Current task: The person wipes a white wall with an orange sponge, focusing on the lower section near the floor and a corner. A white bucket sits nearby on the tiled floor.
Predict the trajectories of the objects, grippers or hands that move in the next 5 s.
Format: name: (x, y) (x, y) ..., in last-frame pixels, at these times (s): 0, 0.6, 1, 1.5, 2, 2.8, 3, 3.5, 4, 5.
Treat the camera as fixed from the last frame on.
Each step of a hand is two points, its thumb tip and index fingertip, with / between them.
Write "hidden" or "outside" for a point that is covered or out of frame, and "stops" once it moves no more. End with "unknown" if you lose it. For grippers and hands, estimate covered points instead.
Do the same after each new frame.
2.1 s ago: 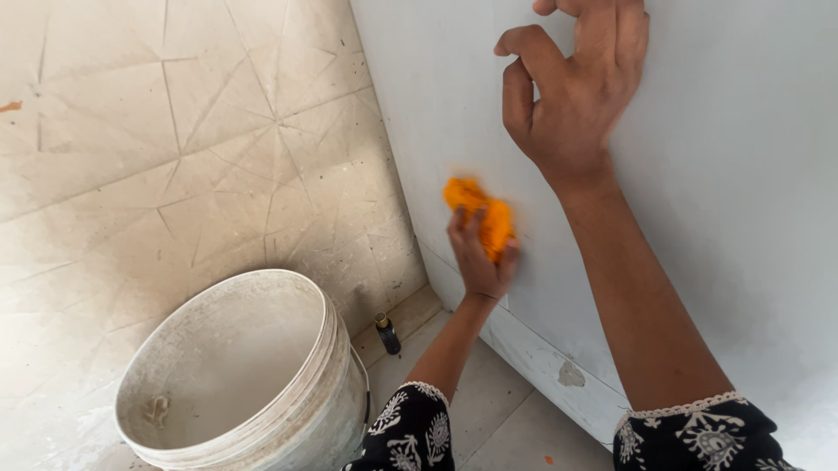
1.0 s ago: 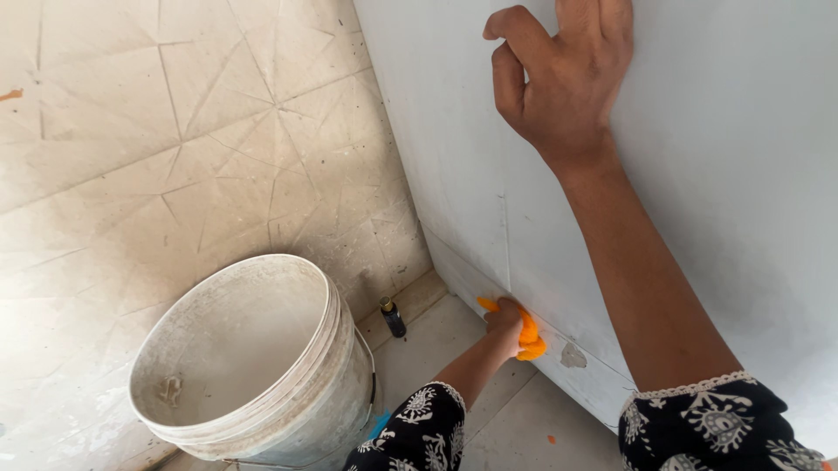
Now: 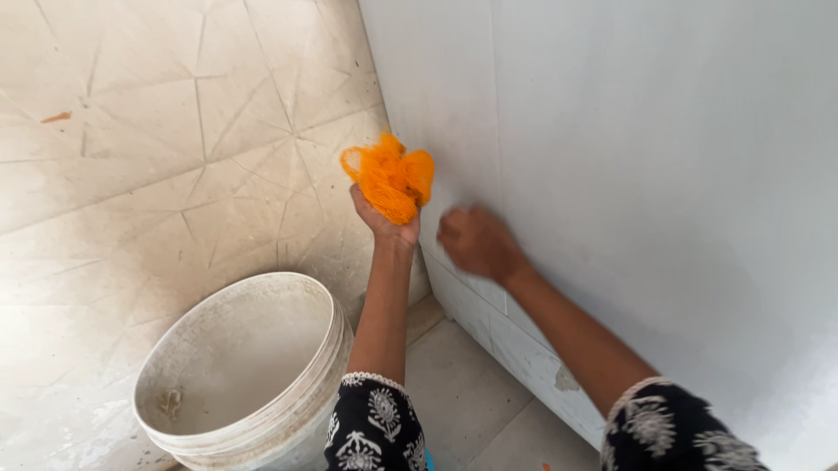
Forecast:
orange mesh sponge: (390, 178) (548, 138) (553, 146) (613, 139) (619, 153) (572, 151) (492, 147) (470, 146) (527, 159) (553, 155)
left hand: (361, 178)/(384, 154) (582, 188)/(557, 132) (585, 194)/(562, 144) (647, 204)/(622, 135) (643, 216)/(640, 151) (599, 196)/(571, 135) (526, 178)/(499, 125) (490, 171)/(469, 125) (552, 192)/(526, 145) (577, 194)/(565, 150)
right hand: (443, 240)/(452, 240) (447, 272)/(449, 274) (450, 272)/(453, 276) stops

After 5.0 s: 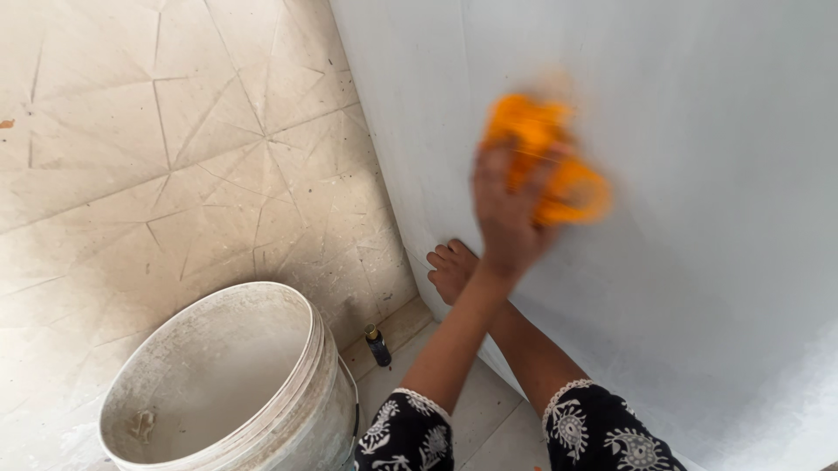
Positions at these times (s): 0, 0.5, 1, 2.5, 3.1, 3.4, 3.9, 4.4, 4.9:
orange mesh sponge: (543, 157) (531, 160) (437, 168) (411, 204) (409, 174) (446, 151) (511, 152) (509, 155) (487, 196)
left hand: (570, 199)/(557, 152) (558, 193)/(537, 149) (454, 170)/(425, 150) (401, 194)/(398, 185) (377, 169)/(399, 152) (453, 140)/(432, 124) (542, 189)/(519, 137) (542, 197)/(519, 142) (509, 221)/(494, 176)
right hand: (442, 279)/(447, 285) (444, 281)/(448, 286) (443, 283)/(446, 285) (447, 279)/(449, 282) (447, 280)/(452, 286) (446, 278)/(448, 281) (446, 282)/(452, 285) (440, 283)/(443, 282) (437, 276)/(438, 270)

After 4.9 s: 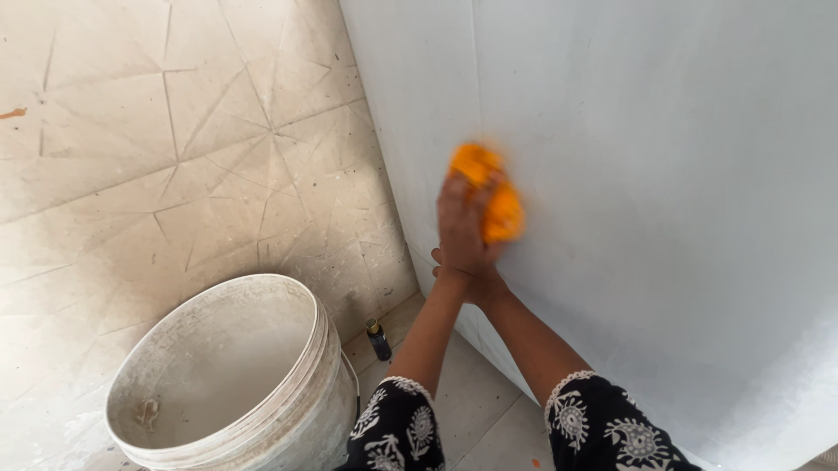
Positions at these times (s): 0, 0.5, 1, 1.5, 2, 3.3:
orange mesh sponge: (487, 192) (505, 171) (474, 162) (442, 185) (445, 182) (505, 171)
left hand: (509, 218)/(494, 173) (527, 203)/(507, 152) (494, 178)/(465, 142) (456, 184)/(432, 160) (472, 174)/(446, 143) (530, 199)/(500, 151)
right hand: (435, 274)/(436, 267) (444, 276)/(448, 281) (444, 277)/(449, 283) (445, 271)/(449, 277) (443, 275)/(446, 281) (445, 278)/(449, 285)

